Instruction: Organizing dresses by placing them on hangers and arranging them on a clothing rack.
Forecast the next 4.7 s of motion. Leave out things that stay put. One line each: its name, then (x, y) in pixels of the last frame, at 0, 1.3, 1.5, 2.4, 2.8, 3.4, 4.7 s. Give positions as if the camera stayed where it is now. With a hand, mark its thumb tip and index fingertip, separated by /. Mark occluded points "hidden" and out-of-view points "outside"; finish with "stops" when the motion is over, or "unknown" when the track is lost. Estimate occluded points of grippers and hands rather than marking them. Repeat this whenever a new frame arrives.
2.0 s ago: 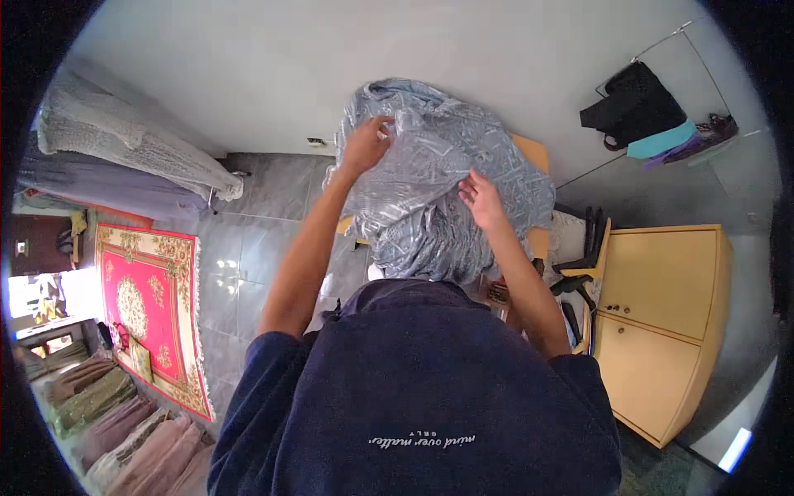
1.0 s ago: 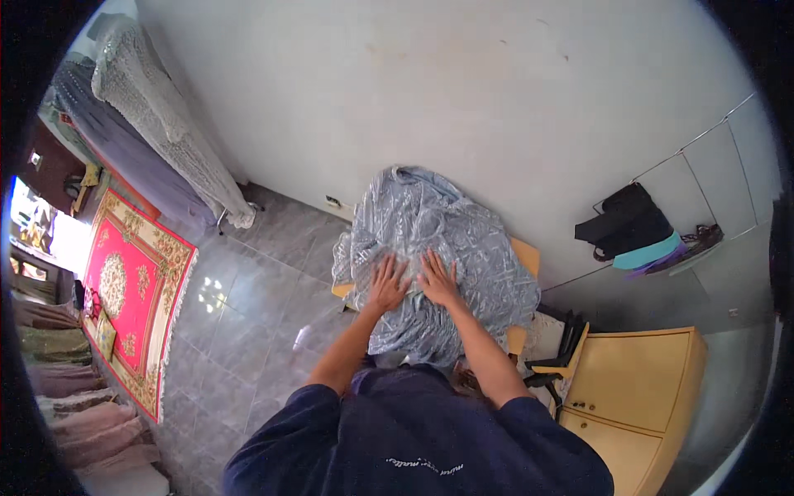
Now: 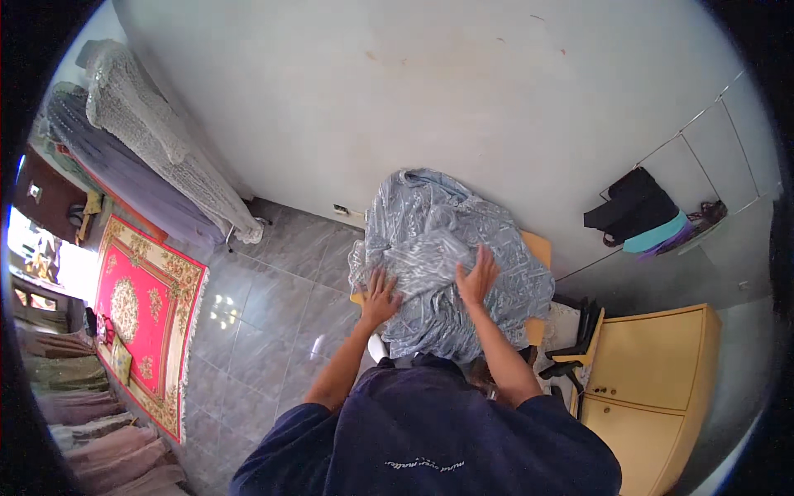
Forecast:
grey-blue embroidered jacket: (440, 275) (451, 273) (439, 277) (465, 272) (469, 269) (480, 264) (482, 257)
left hand: (403, 296)/(398, 275) (362, 269)/(350, 273) (344, 252)/(331, 260) (438, 285)/(430, 256) (487, 267)/(489, 238) (502, 285)/(513, 260) (489, 266)/(496, 244)
right hand: (456, 264)/(472, 245) (401, 289)/(394, 266) (450, 279)/(447, 257) (546, 303)/(556, 295) (483, 292)/(490, 281) (541, 293)/(540, 294) (501, 270)/(506, 261)

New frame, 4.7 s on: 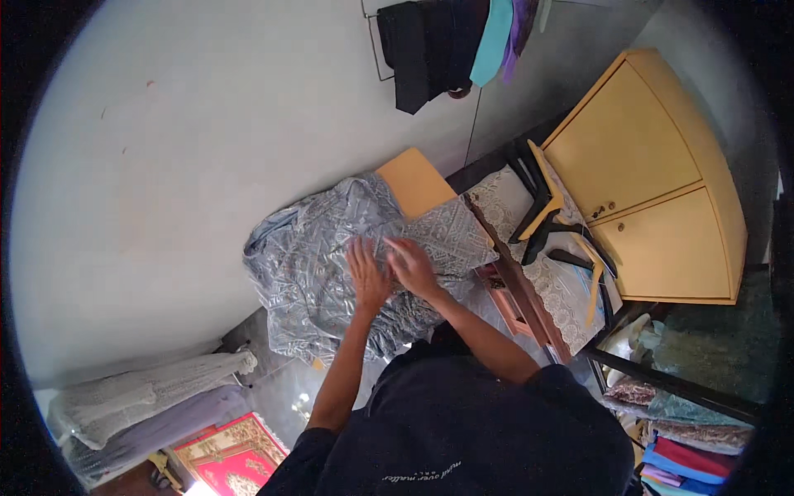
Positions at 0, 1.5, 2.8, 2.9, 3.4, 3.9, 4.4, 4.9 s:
grey-blue embroidered jacket: (366, 267) (374, 274) (363, 278) (363, 277) (357, 278) (365, 295) (368, 290) (366, 280)
left hand: (381, 263)/(366, 242) (394, 284)/(369, 265) (398, 285)/(377, 262) (398, 285)/(376, 263) (395, 288)/(374, 265) (353, 317)/(332, 303) (347, 325)/(323, 311) (327, 318)/(308, 308)
right hand: (391, 260)/(388, 245) (445, 250)/(439, 231) (450, 254)/(454, 231) (457, 243)/(468, 222) (460, 243)/(462, 223) (386, 303)/(382, 286) (477, 207)/(483, 194) (447, 259)/(443, 243)

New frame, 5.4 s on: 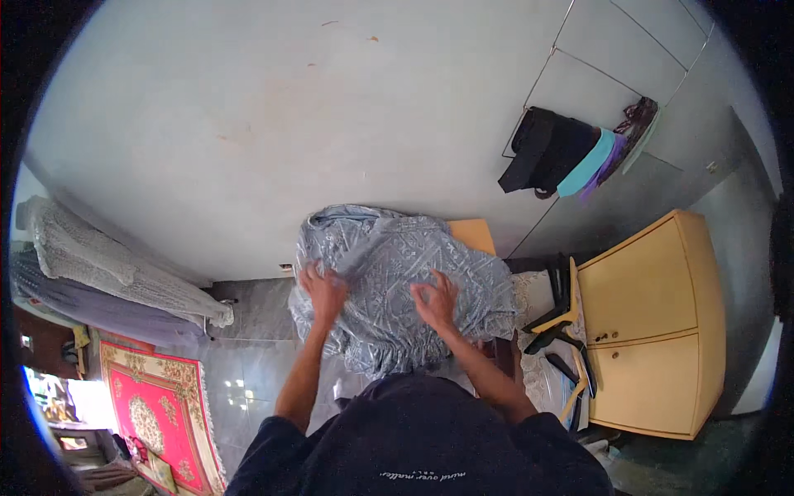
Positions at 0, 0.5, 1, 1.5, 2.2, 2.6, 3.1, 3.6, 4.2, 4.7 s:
grey-blue embroidered jacket: (399, 294) (414, 304) (452, 310) (568, 337) (526, 316) (520, 329) (378, 303) (394, 284) (406, 288) (406, 288)
left hand: (345, 285)/(336, 276) (381, 289)/(380, 276) (447, 247)/(456, 214) (485, 315)/(489, 280) (172, 233)/(153, 206) unknown
right hand: (414, 289)/(422, 284) (446, 295)/(456, 281) (507, 304)/(477, 273) (729, 281)/(703, 213) (717, 249)/(724, 243) (742, 251)/(750, 241) (483, 198)/(489, 192) (408, 299)/(415, 278) (431, 314)/(440, 294) (539, 363)/(554, 354)

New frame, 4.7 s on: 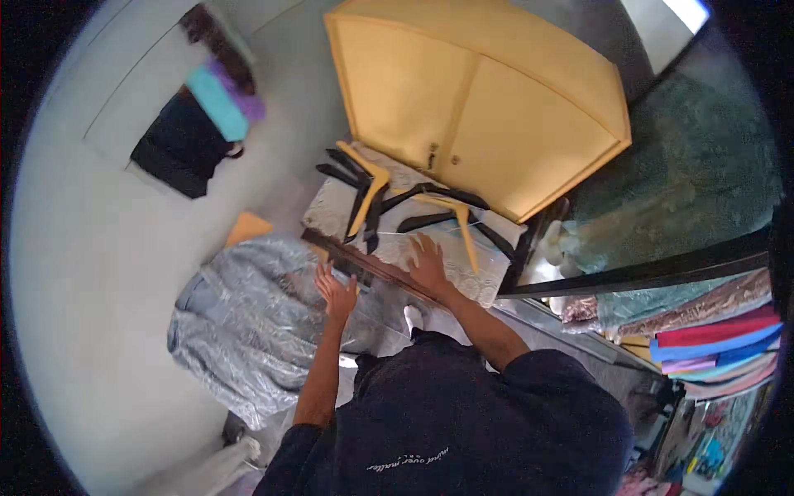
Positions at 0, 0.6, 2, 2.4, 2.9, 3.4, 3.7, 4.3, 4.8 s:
grey-blue embroidered jacket: (267, 316) (267, 316) (267, 316) (267, 316) (266, 338) (263, 344) (265, 345) (279, 332) (265, 333)
thin white wire hanger: (431, 221) (431, 221) (325, 330) (284, 308) (253, 287) (228, 305) (232, 318) (245, 300) (245, 283)
left hand: (355, 275)/(330, 259) (413, 253)/(402, 215) (307, 386)/(271, 368) (251, 371)/(228, 367) (219, 343)/(213, 348) (216, 347)/(213, 349) (218, 352)/(213, 354) (246, 321)/(224, 312) (233, 309)/(221, 297)
right hand: (407, 258)/(411, 236) (446, 239)/(457, 202) (339, 340)/(302, 310) (287, 321)/(262, 293) (267, 294)/(242, 269) (235, 321)/(202, 313) (233, 343)/(208, 334) (231, 287)/(235, 280) (225, 308)/(225, 303)

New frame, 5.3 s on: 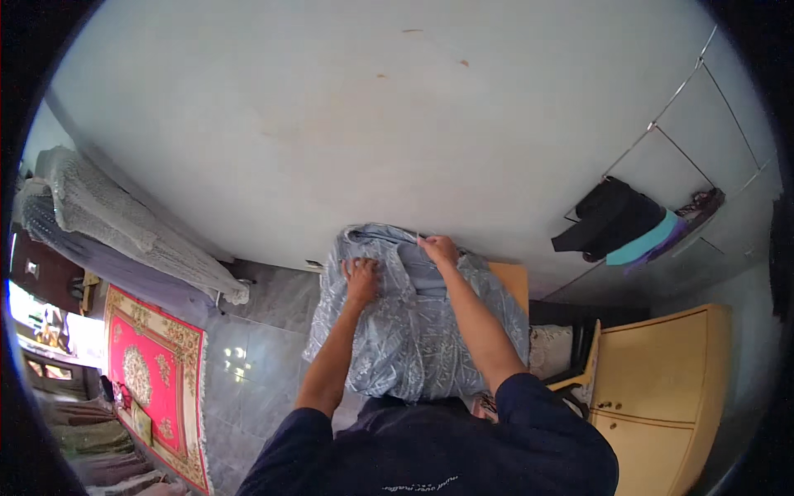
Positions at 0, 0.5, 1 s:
thin white wire hanger: (421, 239) (411, 235) (438, 232)
right hand: (418, 241)/(426, 240) (407, 237)/(415, 237) (435, 228)/(439, 229)

